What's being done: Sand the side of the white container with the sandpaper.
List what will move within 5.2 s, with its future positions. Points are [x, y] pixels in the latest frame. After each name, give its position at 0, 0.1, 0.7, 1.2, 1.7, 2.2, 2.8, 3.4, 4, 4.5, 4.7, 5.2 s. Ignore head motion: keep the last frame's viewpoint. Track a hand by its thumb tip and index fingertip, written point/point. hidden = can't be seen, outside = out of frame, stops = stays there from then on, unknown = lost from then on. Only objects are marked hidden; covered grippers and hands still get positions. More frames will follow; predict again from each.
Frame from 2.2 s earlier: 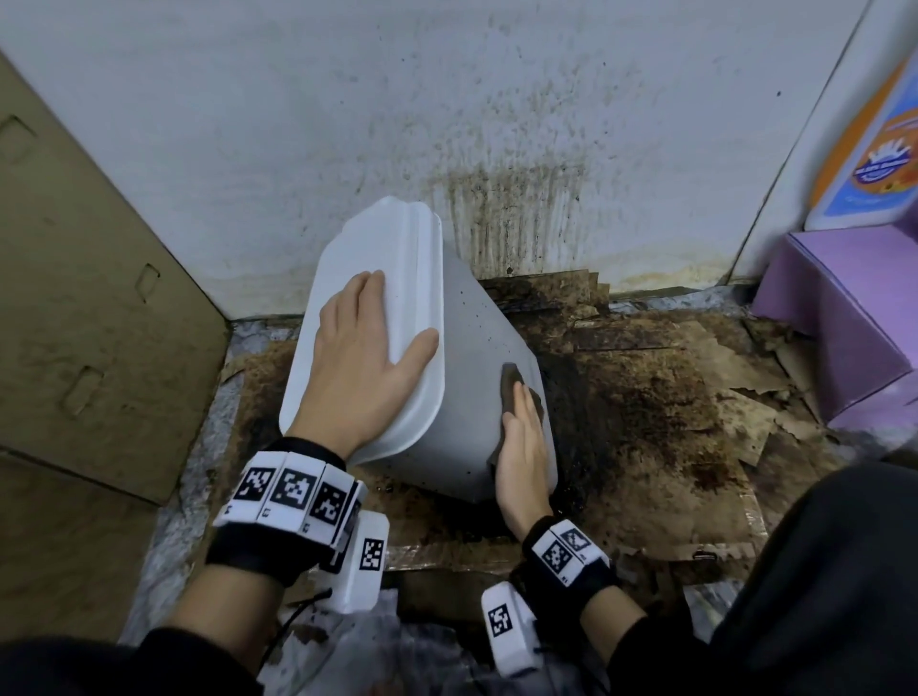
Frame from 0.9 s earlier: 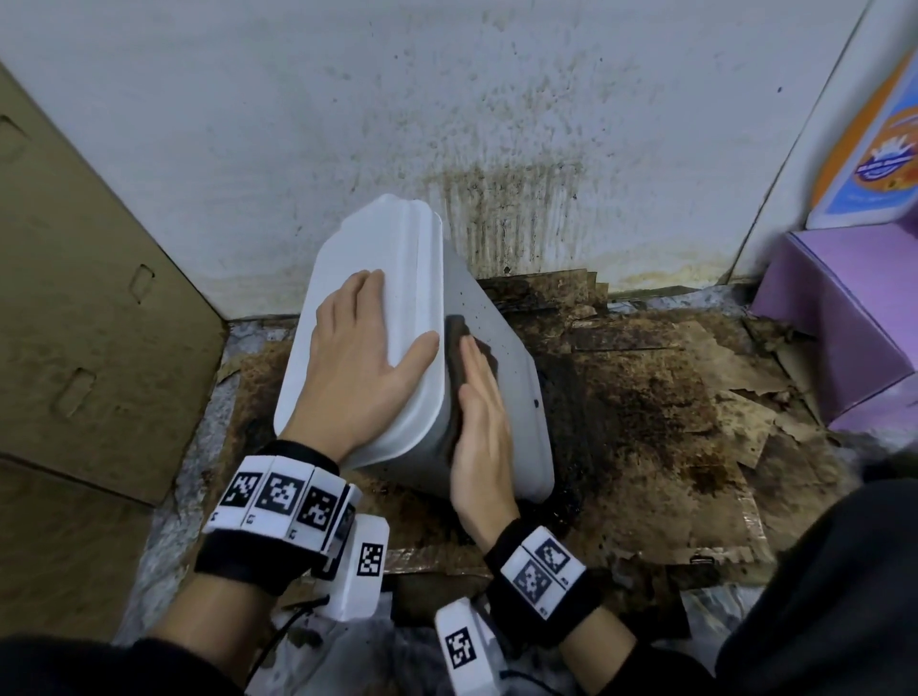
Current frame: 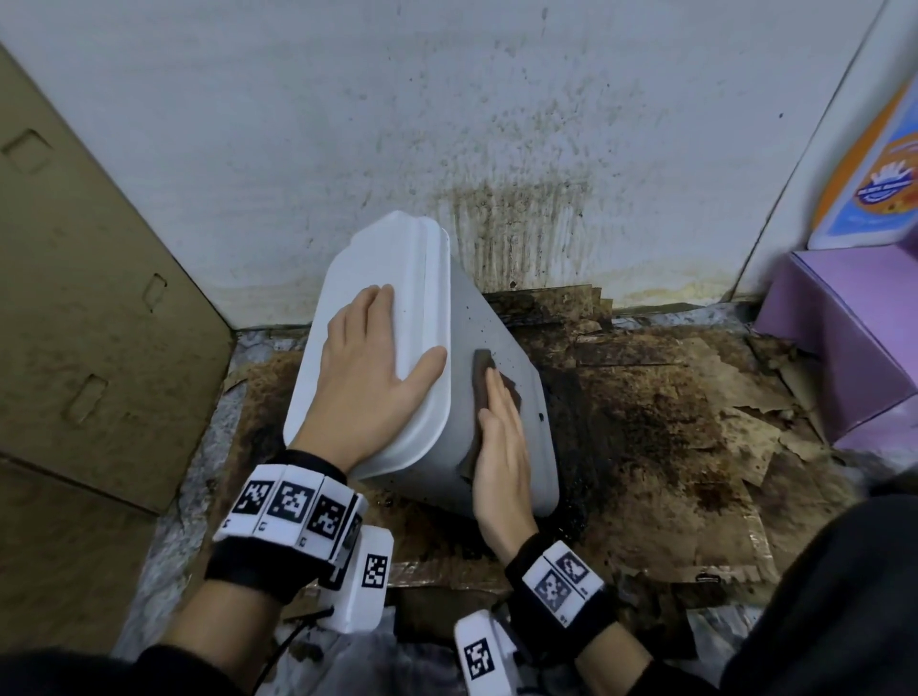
white lidded plastic container: [425, 364] [421, 362] [414, 352] [425, 344] [425, 342] [427, 341] [421, 343] [424, 346] [417, 349] stops
dark brown sandpaper sheet: [483, 395] [458, 371] [468, 303] [527, 377] [456, 316] [525, 374] [471, 316] [512, 369] [492, 389] [489, 397] [457, 378] [533, 438]
right hand: [490, 411]/[489, 366] [466, 388]/[464, 341] [465, 310]/[474, 277] [522, 368]/[531, 354] [444, 309]/[450, 267] [523, 363]/[529, 347] [474, 290]/[459, 261] [513, 367]/[518, 342] [497, 410]/[497, 370] [497, 411]/[501, 371] [459, 412]/[463, 360] [534, 451]/[542, 425]

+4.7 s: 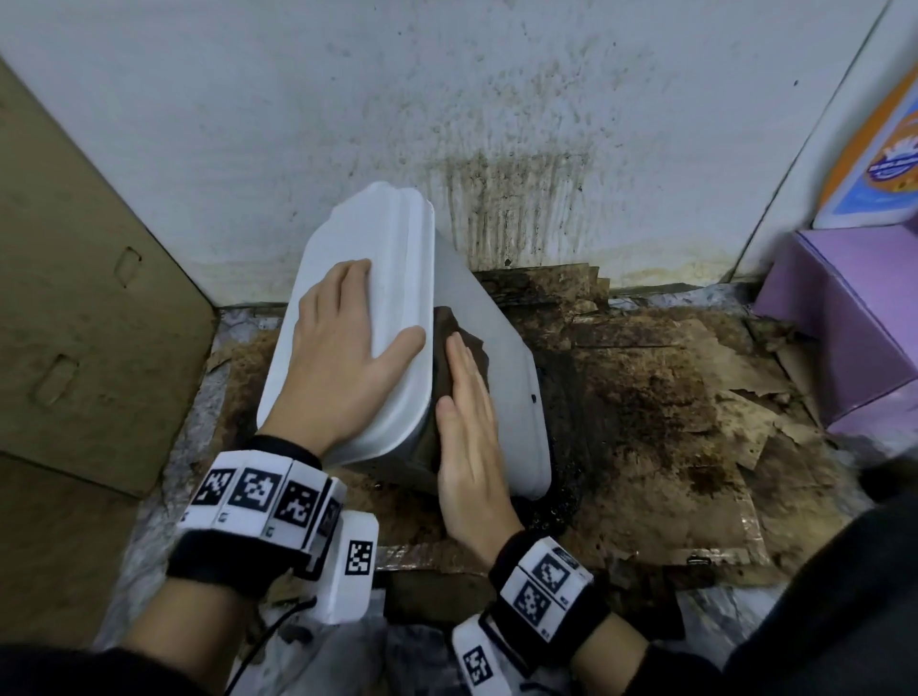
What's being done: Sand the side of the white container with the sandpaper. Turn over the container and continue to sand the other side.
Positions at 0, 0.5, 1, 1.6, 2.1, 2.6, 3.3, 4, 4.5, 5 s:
white lidded plastic container: [407, 333] [407, 338] [408, 334] [413, 341] [416, 333] [480, 341] [512, 348] [523, 349] [516, 350] [523, 355]
dark brown sandpaper sheet: [448, 362] [526, 423] [449, 369] [523, 414] [500, 318] [573, 303] [619, 322] [626, 330] [644, 220] [672, 232]
left hand: [414, 328]/[364, 264] [419, 328]/[371, 260] [421, 328]/[370, 260] [422, 327]/[373, 259] [468, 321]/[411, 250] [495, 275]/[505, 224] [517, 335]/[426, 313] [487, 317]/[405, 295] [477, 357]/[371, 344] [456, 340]/[383, 312]
right hand: [449, 398]/[454, 343] [527, 435]/[537, 409] [458, 399]/[458, 342] [521, 429]/[533, 401] [511, 333]/[504, 292] [551, 310]/[569, 264] [543, 338]/[618, 283] [558, 325]/[649, 295] [593, 204]/[636, 187] [608, 222]/[664, 186]

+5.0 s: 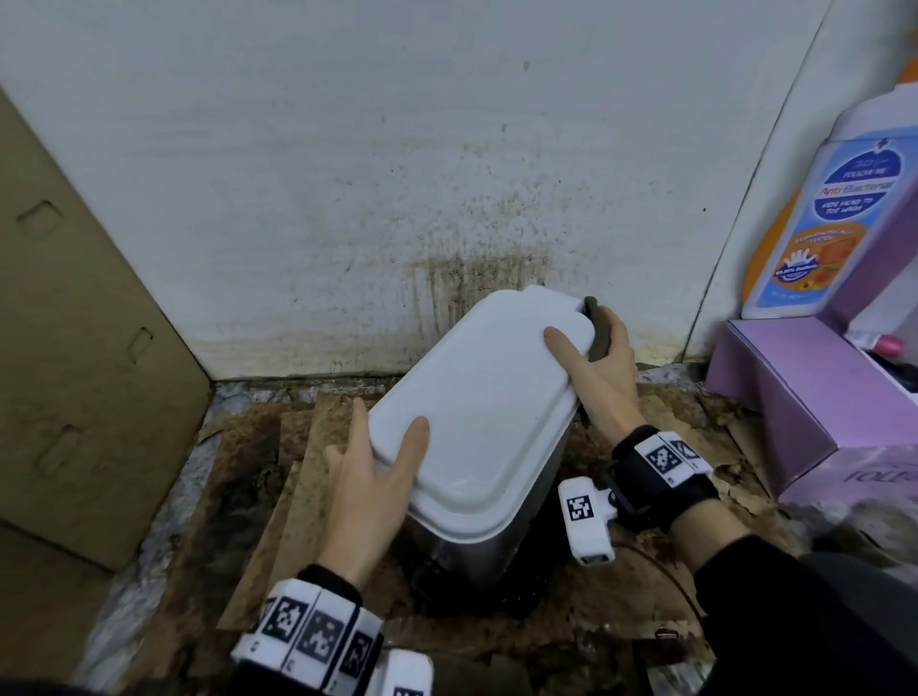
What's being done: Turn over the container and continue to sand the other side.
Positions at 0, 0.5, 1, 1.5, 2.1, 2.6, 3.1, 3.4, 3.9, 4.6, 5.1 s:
white lidded plastic container: [482, 428] [477, 432] [476, 430] [494, 432] [495, 445] [484, 448] [484, 446] [483, 445] [486, 442] [395, 439] [392, 433]
dark brown sandpaper sheet: [597, 330] [613, 383] [617, 330] [640, 364] [678, 386] [541, 407] [511, 397] [608, 380] [629, 402] [508, 390] [442, 395]
left hand: [424, 415]/[367, 391] [383, 385]/[345, 368] [413, 414]/[343, 397] [397, 377]/[356, 356] [382, 384]/[352, 349] [359, 390]/[370, 357] [361, 392]/[365, 355] [361, 393]/[365, 356] [374, 365]/[372, 334] [454, 342]/[455, 300] [432, 337]/[434, 297]
right hand: [546, 322]/[590, 295] [555, 371]/[629, 362] [592, 322]/[609, 312] [610, 358]/[630, 337] [690, 388]/[686, 372] [475, 410]/[495, 369] [468, 418]/[477, 380] [606, 390]/[611, 355] [635, 385]/[624, 357] [519, 375]/[512, 347] [448, 401]/[451, 359]

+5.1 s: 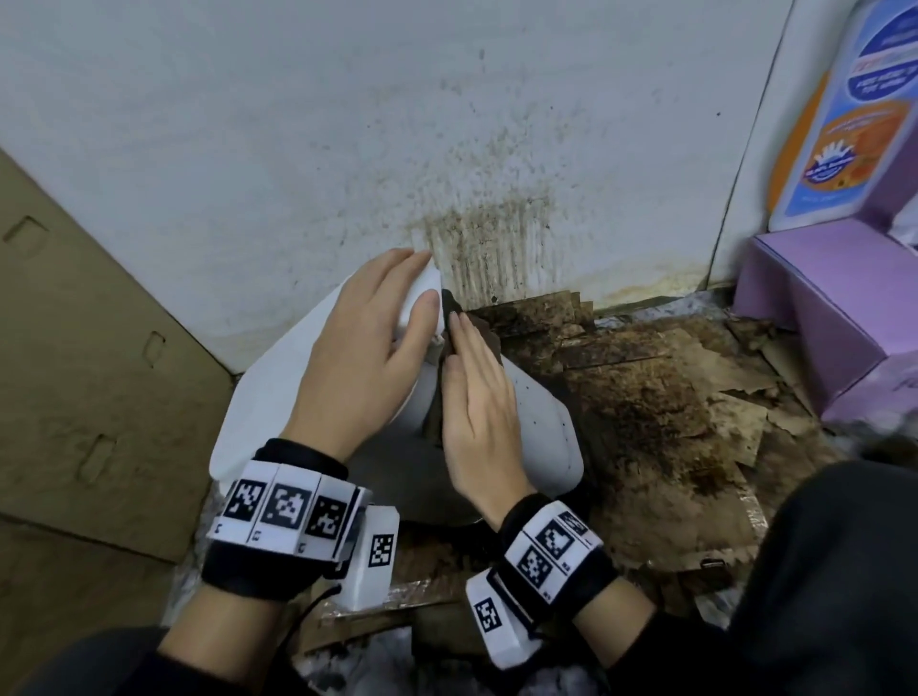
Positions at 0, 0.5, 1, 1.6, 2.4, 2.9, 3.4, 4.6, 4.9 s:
dark brown sandpaper sheet: [450, 356] [537, 411] [433, 354] [537, 413] [539, 414] [500, 388] [446, 362] [450, 356] [520, 398]
left hand: [427, 296]/[425, 252] [397, 294]/[401, 253] [400, 299]/[399, 256] [392, 295]/[397, 259] [383, 295]/[389, 259] [401, 297]/[403, 260] [400, 298]/[402, 260] [408, 299]/[410, 260] [394, 298]/[398, 260]
right hand: [456, 361]/[454, 317] [545, 414]/[543, 384] [433, 364]/[433, 313] [545, 417]/[545, 384] [547, 421]/[545, 387] [505, 399]/[504, 359] [459, 369]/[455, 322] [459, 352]/[455, 312] [526, 394]/[521, 361]

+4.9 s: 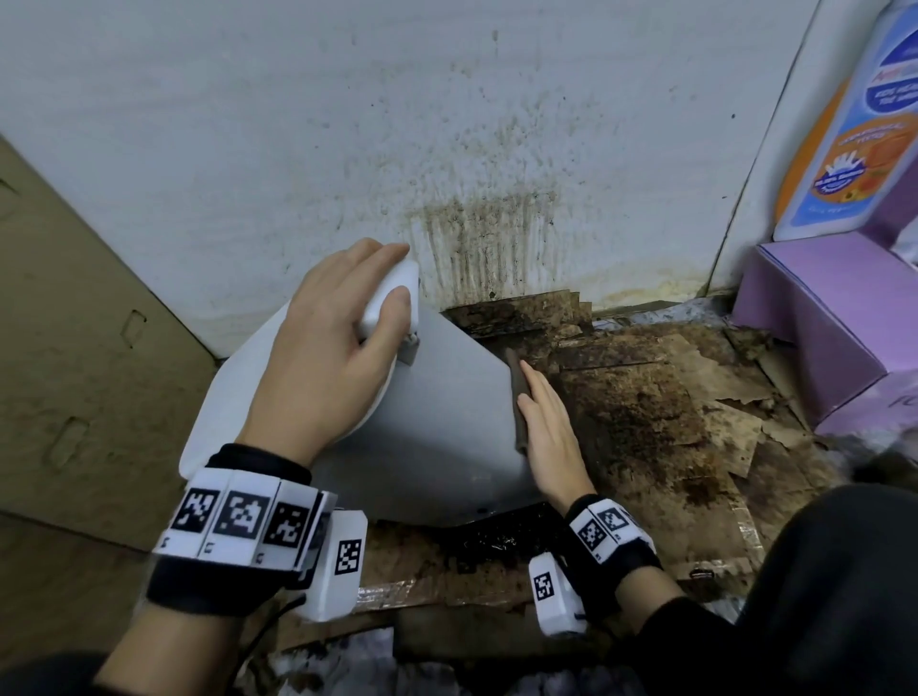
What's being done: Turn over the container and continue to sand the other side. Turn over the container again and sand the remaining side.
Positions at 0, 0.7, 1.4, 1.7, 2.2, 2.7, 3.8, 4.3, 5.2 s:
white lidded plastic container: [384, 405] [387, 408] [385, 405] [382, 404] [379, 407] [388, 404] [424, 389] [485, 399] [498, 406]
dark brown sandpaper sheet: [518, 399] [438, 360] [489, 384] [419, 354] [536, 413] [483, 365] [550, 270] [646, 297] [684, 371]
left hand: [396, 288]/[401, 248] [407, 287]/[409, 247] [398, 280]/[403, 243] [399, 279]/[401, 241] [386, 281]/[394, 241] [398, 285]/[405, 244] [433, 262]/[458, 211] [366, 346]/[335, 316] [388, 325]/[357, 283]
right hand: [525, 395]/[521, 361] [452, 371]/[448, 319] [504, 396]/[498, 351] [436, 342]/[428, 293] [539, 408]/[546, 382] [481, 365]/[495, 330] [540, 264]/[540, 229] [622, 291]/[626, 249] [615, 364]/[667, 317]

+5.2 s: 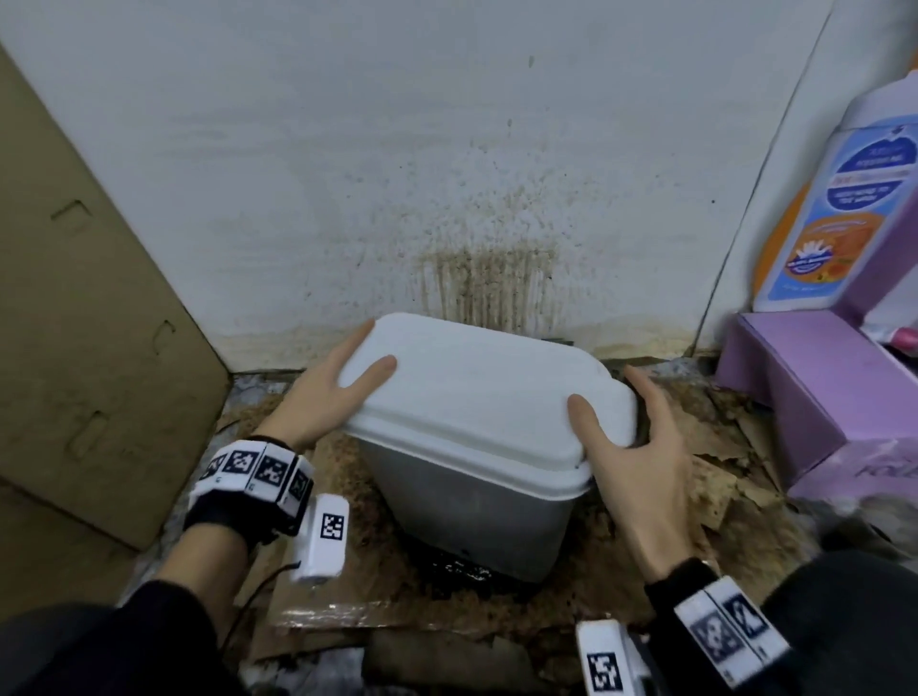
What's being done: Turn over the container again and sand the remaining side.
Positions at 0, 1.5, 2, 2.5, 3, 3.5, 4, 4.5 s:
white lidded plastic container: [480, 431] [486, 428] [495, 416] [481, 428] [466, 432] [437, 437] [365, 439] [378, 439]
dark brown sandpaper sheet: [640, 413] [593, 368] [604, 415] [571, 453] [563, 400] [513, 394] [452, 431] [421, 429]
left hand: [393, 352]/[371, 315] [453, 415]/[355, 392] [434, 356]/[409, 306] [437, 364]/[427, 312] [418, 371]/[405, 330] [460, 399]/[446, 354] [398, 404]/[365, 355] [394, 415]/[361, 355]
right hand: [580, 402]/[630, 367] [552, 385]/[542, 351] [542, 405]/[573, 370] [524, 430]/[564, 396] [545, 406]/[558, 376] [500, 402]/[506, 369] [462, 424]/[454, 387] [428, 445]/[426, 405]

